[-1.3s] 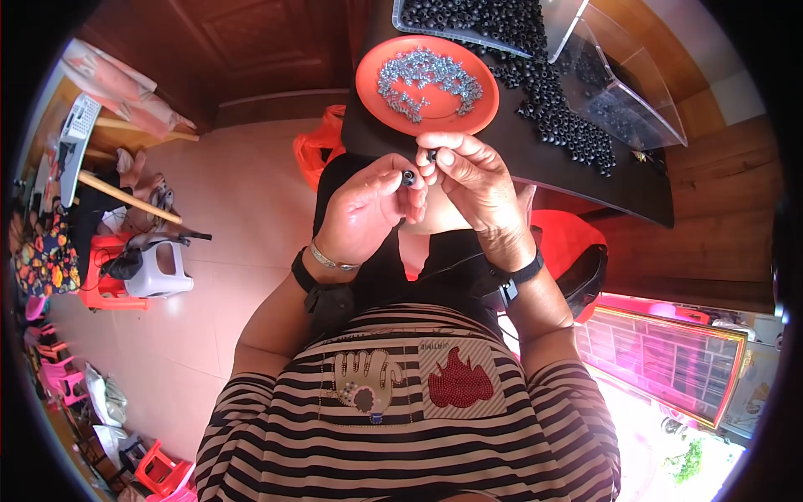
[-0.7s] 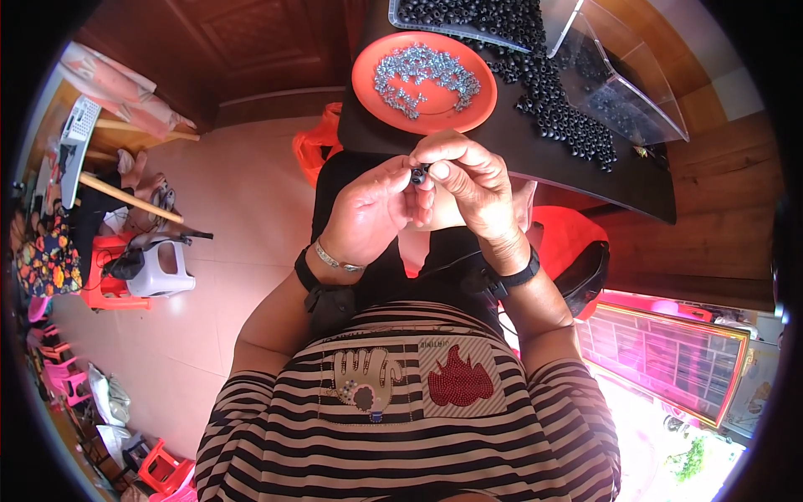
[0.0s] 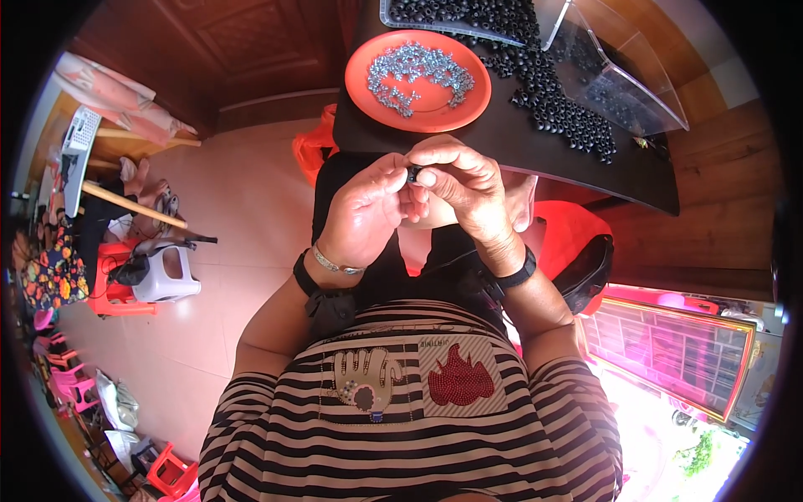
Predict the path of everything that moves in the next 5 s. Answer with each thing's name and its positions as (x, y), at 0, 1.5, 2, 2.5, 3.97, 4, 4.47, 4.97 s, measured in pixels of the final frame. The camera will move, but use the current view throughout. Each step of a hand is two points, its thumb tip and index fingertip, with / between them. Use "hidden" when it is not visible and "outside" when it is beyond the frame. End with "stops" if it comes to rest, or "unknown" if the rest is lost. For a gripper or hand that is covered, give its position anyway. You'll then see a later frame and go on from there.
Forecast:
small black plastic cap: hidden hidden hidden hidden (429, 161) (429, 161) (419, 159) (416, 47)
left hand: (391, 166)/(417, 171) (399, 164)/(432, 169) (370, 162)/(394, 174) (359, 168)/(382, 178) (416, 158)/(433, 159) (416, 159)/(433, 161) (409, 150)/(421, 159) (415, 48)/(414, 64)
right hand: (424, 182)/(415, 159) (412, 183)/(418, 160) (634, 27)/(645, 15) (481, 43)/(474, 40) (427, 177)/(433, 153) (427, 178)/(433, 154) (431, 165)/(428, 148) (430, 63)/(431, 55)

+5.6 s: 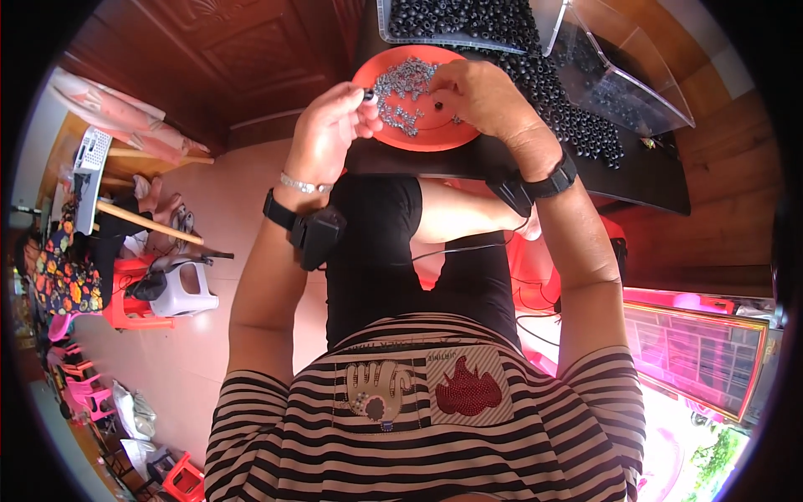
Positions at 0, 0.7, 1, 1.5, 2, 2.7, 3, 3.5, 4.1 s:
small black plastic cap: (369, 94) (337, 165) (340, 169) (346, 175) (351, 177) (366, 168) (379, 157) hidden hidden
left hand: (352, 90)/(370, 99) (325, 165)/(340, 172) unknown
right hand: (441, 94)/(439, 88) (449, 98)/(430, 93) (410, 110)/(400, 106) (422, 103)/(416, 98) (425, 105)/(418, 100) (434, 109)/(429, 101) (423, 101)/(409, 97) (396, 166)/(394, 163) (407, 191)/(407, 184)

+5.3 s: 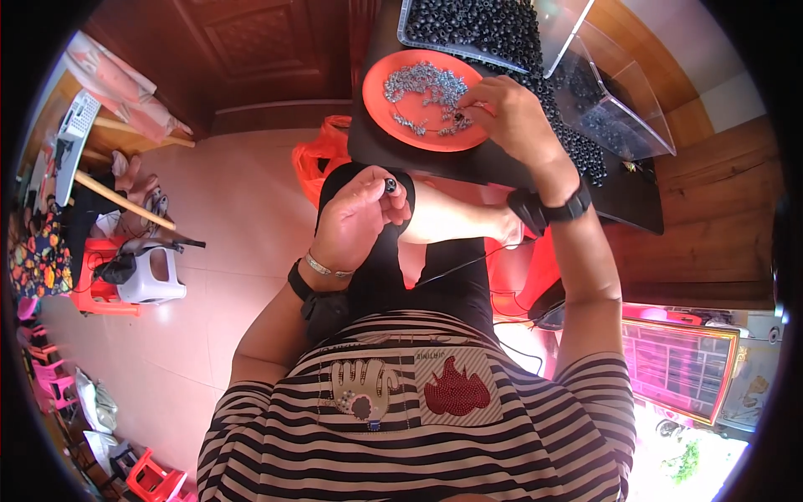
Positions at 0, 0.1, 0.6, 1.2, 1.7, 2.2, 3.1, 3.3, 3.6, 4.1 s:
small black plastic cap: (390, 186) (391, 187) (399, 178) (409, 165) (418, 162) (417, 170) (419, 187) (420, 189) (424, 192) (423, 199)
small black plastic cap: (458, 117) (458, 117) (453, 113) (446, 108) (429, 147) (425, 170) (422, 183) (422, 185) (426, 189) (425, 195)
tiny silver metal insert: (390, 184) (391, 186) (399, 177) (409, 165) (418, 162) hidden hidden hidden hidden hidden
right hand: (473, 111)/(470, 104) (469, 111)/(464, 104) (452, 109)/(450, 100) (455, 105)/(438, 99) (440, 152)/(429, 141) (419, 189)/(425, 159) (427, 187)/(425, 175) (426, 191)/(428, 175) (416, 207)/(429, 181) (414, 211)/(431, 187)

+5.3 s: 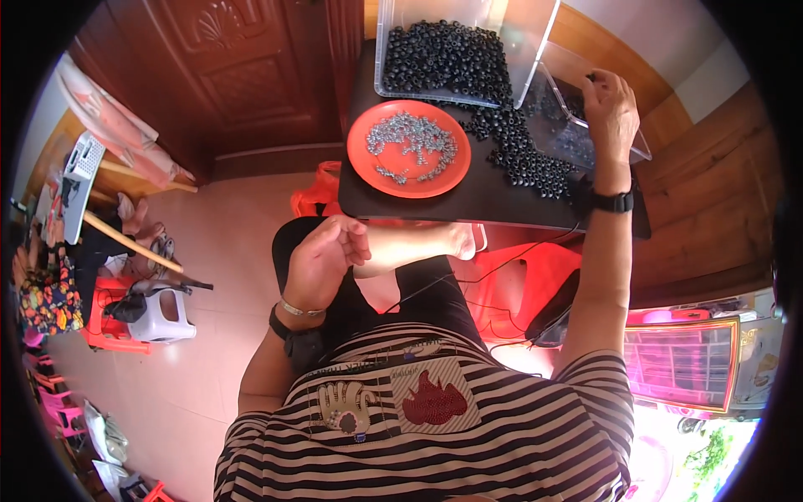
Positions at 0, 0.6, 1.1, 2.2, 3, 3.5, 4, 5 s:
small black plastic cap: hidden hidden hidden (458, 100) (401, 186) (388, 191) (356, 192) (384, 201)
left hand: (334, 224)/(358, 233) (286, 245)/(305, 247) (300, 237)/(316, 241) (317, 215)/(336, 221) (388, 181)/(407, 181) (375, 188)/(390, 190) (343, 192)/(360, 198) (374, 194)/(394, 195)
right hand: (588, 79)/(597, 75) (476, 116)/(476, 111) (461, 117)/(456, 112) (463, 110)/(458, 97) (407, 197)/(407, 177) (408, 193)/(404, 176) (415, 170)/(408, 163) (391, 198)/(391, 188)

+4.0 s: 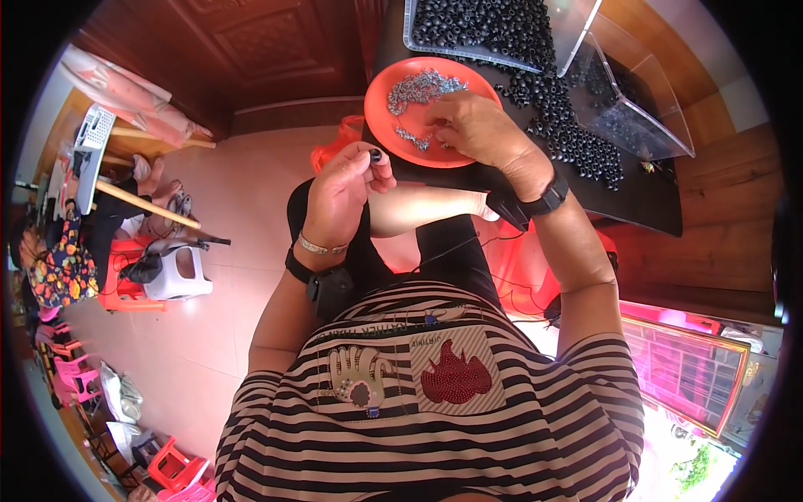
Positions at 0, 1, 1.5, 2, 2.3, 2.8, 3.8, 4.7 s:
small black plastic cap: (375, 156) (407, 166) (423, 173) (405, 172) (406, 172) (418, 168) stops
left hand: (361, 155)/(379, 161) (395, 158)/(418, 160) (409, 165)/(430, 174) (393, 168)/(409, 178) (393, 166)/(408, 177) (403, 163)/(421, 172) stops
right hand: (443, 132)/(435, 124) (414, 164)/(415, 153) (444, 171)/(439, 159) (497, 86)/(493, 83) (504, 67)/(507, 63) (434, 155)/(430, 155) (430, 168)/(417, 161) (425, 178)/(423, 158)

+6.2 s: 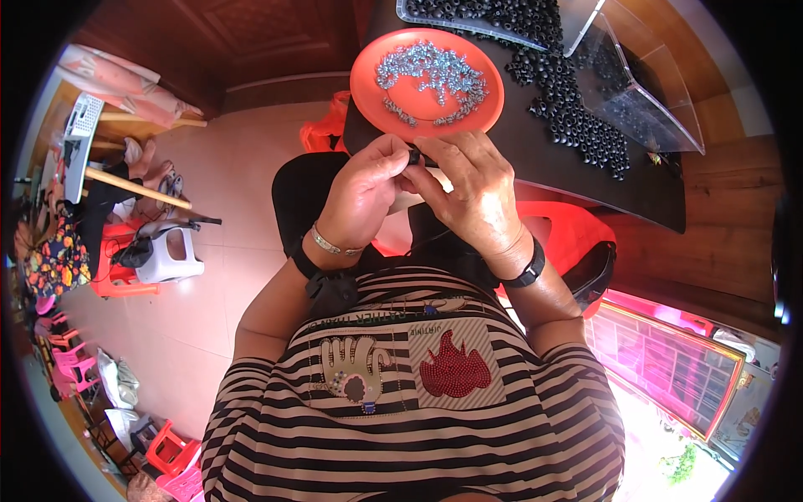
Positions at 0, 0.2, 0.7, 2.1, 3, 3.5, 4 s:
small black plastic cap: (413, 156) (415, 158) hidden (417, 153) (430, 162) (438, 160) (692, 92)
small black plastic cap: (418, 156) (419, 158) hidden (425, 156) (435, 164) (443, 162) (694, 93)
left hand: (398, 150)/(409, 159) (401, 152)/(411, 162) (401, 152)/(410, 169) (415, 160)/(414, 152) (413, 146)/(424, 160) (427, 148)/(433, 170) (367, 159)/(374, 175)
right hand: (419, 170)/(423, 143) (421, 172)/(425, 145) (418, 175)/(426, 165) (427, 178)/(435, 153) (432, 192)/(446, 162) (440, 173)/(447, 154) (690, 100)/(706, 91)

